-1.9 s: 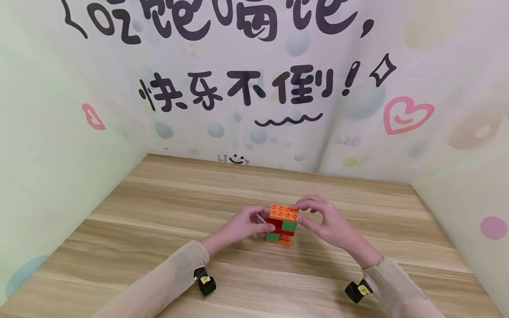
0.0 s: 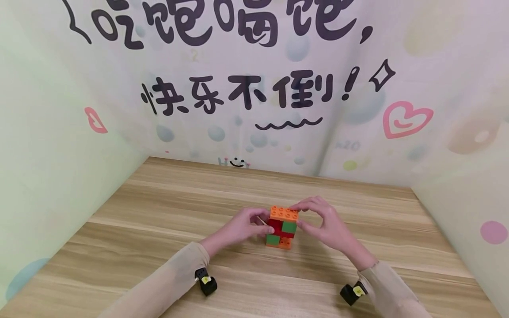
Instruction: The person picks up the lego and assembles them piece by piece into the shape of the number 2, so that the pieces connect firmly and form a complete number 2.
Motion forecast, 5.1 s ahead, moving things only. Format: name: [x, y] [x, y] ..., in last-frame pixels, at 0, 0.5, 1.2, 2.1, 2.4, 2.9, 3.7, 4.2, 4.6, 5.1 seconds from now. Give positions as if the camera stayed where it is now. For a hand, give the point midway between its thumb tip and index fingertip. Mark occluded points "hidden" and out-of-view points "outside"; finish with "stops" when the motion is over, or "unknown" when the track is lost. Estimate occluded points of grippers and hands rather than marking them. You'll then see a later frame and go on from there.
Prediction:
orange, green and red lego assembly: [282, 228] [282, 222] [282, 218] [282, 215] [281, 215] [280, 216] [279, 220] [279, 222] stops
left hand: [274, 225] [276, 218] [275, 214] [271, 219] [271, 220] [271, 222] [270, 226] stops

